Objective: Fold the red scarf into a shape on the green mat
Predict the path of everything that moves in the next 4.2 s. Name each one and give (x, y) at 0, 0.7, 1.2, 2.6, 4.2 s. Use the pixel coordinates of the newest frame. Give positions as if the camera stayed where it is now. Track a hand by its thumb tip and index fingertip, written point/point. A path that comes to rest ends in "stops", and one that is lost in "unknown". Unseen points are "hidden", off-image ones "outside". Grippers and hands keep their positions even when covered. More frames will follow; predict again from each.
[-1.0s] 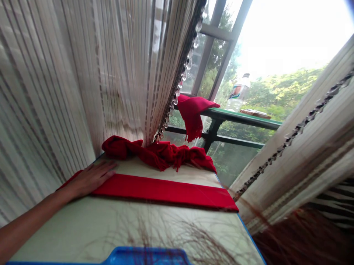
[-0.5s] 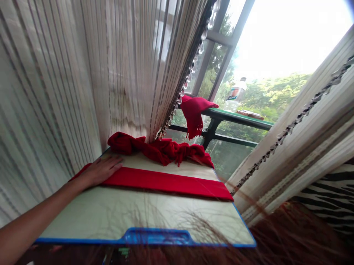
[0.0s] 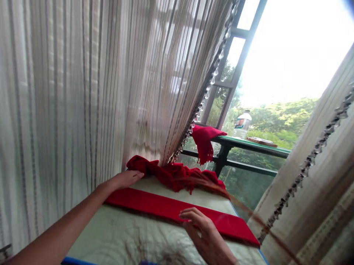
red scarf folded into a long strip: (169, 209) (165, 208) (163, 210) (167, 217) (173, 215)
left hand: (146, 174)/(146, 177) (121, 182)/(120, 185) (120, 186)/(122, 187) (163, 195)/(161, 197) (171, 208)/(174, 191)
right hand: (182, 224)/(177, 220) (137, 203)/(135, 190) (130, 210)/(128, 194) (189, 201)/(192, 208) (181, 216)/(180, 195)

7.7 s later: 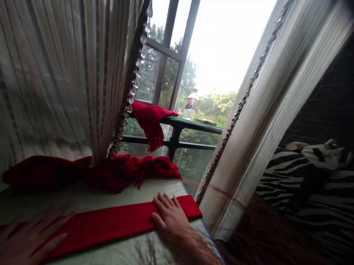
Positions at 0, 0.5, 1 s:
right hand: (152, 215)/(153, 198) (189, 200)/(188, 190) unknown

